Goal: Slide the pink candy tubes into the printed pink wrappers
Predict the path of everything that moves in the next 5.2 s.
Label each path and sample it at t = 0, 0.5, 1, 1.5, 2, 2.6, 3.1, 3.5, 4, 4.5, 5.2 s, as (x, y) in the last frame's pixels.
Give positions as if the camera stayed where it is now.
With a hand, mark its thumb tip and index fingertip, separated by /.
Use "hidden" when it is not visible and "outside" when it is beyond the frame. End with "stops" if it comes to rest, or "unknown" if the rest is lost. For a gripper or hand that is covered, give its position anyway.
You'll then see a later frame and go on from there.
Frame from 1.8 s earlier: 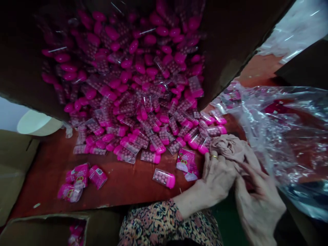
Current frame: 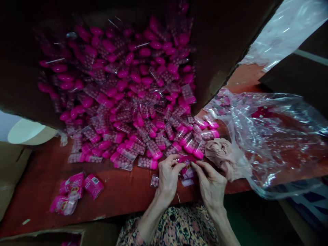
printed pink wrapper: (186, 161) (186, 161) (191, 159) (172, 157) (156, 151) (144, 153) (134, 155) (137, 154) (138, 156) (139, 159) (143, 157)
clear candy tube with pink cap: (158, 182) (158, 182) (158, 182) (158, 182) (158, 182) (158, 182) (158, 175) (161, 174) (156, 177) (153, 173) (156, 173)
left hand: (184, 162)/(184, 159) (181, 165)/(182, 160) (176, 160)/(181, 165) (174, 154)/(173, 156) (150, 149)/(152, 150) (130, 145)/(128, 148) (118, 151)/(116, 154) (121, 151)/(119, 152) (123, 151)/(122, 152) (126, 151)/(125, 153) (129, 151)/(130, 155)
right hand: (193, 165)/(193, 162) (196, 162)/(195, 162) (200, 160)/(198, 160) (172, 164)/(175, 160) (159, 157)/(157, 154) (154, 179)/(155, 172) (170, 176)/(158, 166) (159, 179)/(165, 163) (155, 183)/(162, 162) (151, 179)/(158, 158) (154, 180)/(162, 159)

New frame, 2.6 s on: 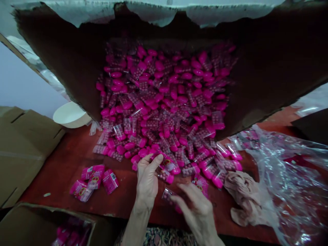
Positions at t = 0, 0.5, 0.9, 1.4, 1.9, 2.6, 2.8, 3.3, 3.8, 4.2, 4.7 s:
printed pink wrapper: (167, 164) (157, 164) (159, 163) (160, 166) (160, 169) (164, 168) (163, 166) (166, 167) (170, 164) stops
clear candy tube with pink cap: (172, 199) (177, 191) (178, 189) (181, 192) (178, 187) (181, 188) (183, 186) (178, 187) (179, 187) stops
left hand: (164, 154)/(159, 156) (152, 157)/(148, 158) (153, 157)/(148, 157) (156, 158)/(152, 158) (158, 159)/(156, 160) (160, 159)/(159, 163) (159, 158)/(158, 162) (164, 160)/(162, 159) (171, 164)/(172, 163) (178, 171)/(176, 165) (180, 174)/(177, 167)
right hand: (175, 193)/(175, 186) (189, 196)/(179, 181) (176, 195)/(184, 180) (181, 198)/(188, 179) (176, 193)/(185, 174) (179, 194)/(188, 176) (180, 193)/(191, 175) (179, 194)/(186, 175) (178, 193)/(182, 180) stops

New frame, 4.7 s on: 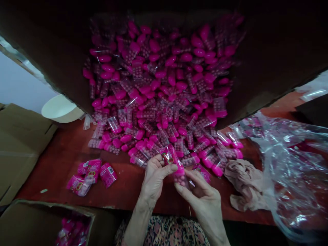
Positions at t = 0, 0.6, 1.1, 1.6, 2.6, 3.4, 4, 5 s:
printed pink wrapper: (171, 157) (169, 155) (173, 155) (171, 155) (171, 154) (167, 157) (161, 157) (165, 154)
clear candy tube with pink cap: (179, 176) (180, 175) (178, 174) (179, 175) (178, 176) (175, 180) (172, 175) (173, 173)
left hand: (179, 165)/(175, 158) (182, 167)/(177, 162) (182, 164)/(176, 158) (177, 164)/(175, 159) (174, 164)/(181, 165) (167, 167)/(171, 169) (169, 166)/(176, 166) (172, 173)/(178, 165)
right hand: (179, 184)/(181, 170) (179, 183)/(180, 168) (178, 181)/(180, 167) (177, 183)/(179, 171) (178, 180)/(181, 172) (174, 186)/(177, 177) (171, 181)/(168, 188) (173, 180)/(166, 186)

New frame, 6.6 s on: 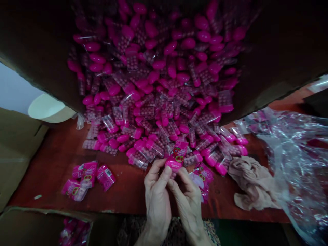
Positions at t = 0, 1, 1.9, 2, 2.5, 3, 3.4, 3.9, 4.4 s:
printed pink wrapper: (178, 154) (167, 156) (160, 160) (160, 162) (161, 158) (158, 159) (156, 160) (154, 163) (151, 163)
clear candy tube with pink cap: (172, 172) (169, 177) (170, 179) (169, 179) (168, 174) (167, 176) (165, 176) (163, 177) (161, 176)
left hand: (170, 165)/(168, 161) (157, 170)/(162, 165) (166, 173)/(168, 171) (166, 174)/(167, 171) (162, 170)/(166, 167) (161, 170)/(165, 172) (157, 171)/(163, 180) (161, 170)/(162, 171) (158, 170)/(161, 174)
right hand: (168, 177)/(167, 167) (169, 181)/(165, 178) (171, 182)/(165, 180) (172, 183)/(165, 181) (169, 180)/(162, 175) (168, 181)/(163, 176) (166, 182)/(161, 180) (163, 183)/(157, 180) (163, 183)/(158, 183)

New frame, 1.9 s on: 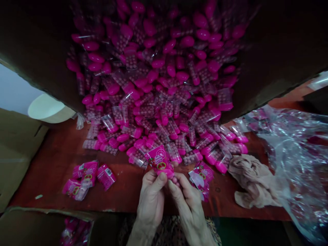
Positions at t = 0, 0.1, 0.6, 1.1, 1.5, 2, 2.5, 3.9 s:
printed pink wrapper: (160, 159) (160, 161) (161, 157) (158, 157) (156, 158) (154, 161) (151, 162) (145, 164)
clear candy tube with pink cap: (170, 177) (169, 177) (168, 173) (167, 175) (165, 174) (163, 176) (161, 175) (160, 174)
left hand: (166, 171)/(168, 170) (166, 173)/(167, 170) (162, 169)/(166, 166) (161, 169)/(165, 171) (157, 170)/(163, 178) (161, 169)/(162, 170) (158, 169)/(161, 172) (160, 165)/(163, 164)
right hand: (171, 180)/(165, 179) (172, 181)/(165, 179) (169, 178)/(162, 174) (168, 180)/(163, 175) (166, 180)/(162, 179) (163, 181)/(158, 179) (164, 181)/(158, 181) (161, 179)/(158, 180)

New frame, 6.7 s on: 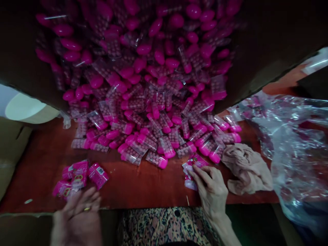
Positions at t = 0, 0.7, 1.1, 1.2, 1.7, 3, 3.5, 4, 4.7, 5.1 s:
printed pink wrapper: (196, 166) (186, 172) (173, 174) (169, 173) (142, 176) (140, 163) (145, 162) (150, 159) (159, 155) (166, 158)
clear candy tube with pink cap: (167, 146) (167, 146) (167, 146) (167, 146) (164, 147) hidden (161, 183) (164, 179) (166, 181) (165, 184)
left hand: (76, 199)/(91, 191) (182, 168)/(182, 165) (171, 169)/(169, 169) (167, 169)/(166, 169) (142, 166)/(141, 166) (137, 154)/(138, 156) (143, 153)/(143, 154) (148, 153)/(149, 155) (166, 162)/(159, 150) (164, 165)/(160, 155)
right hand: (195, 171)/(193, 166) (185, 183)/(190, 166) (177, 177)/(172, 184) (176, 178)/(169, 180) (178, 153)/(164, 143) unknown

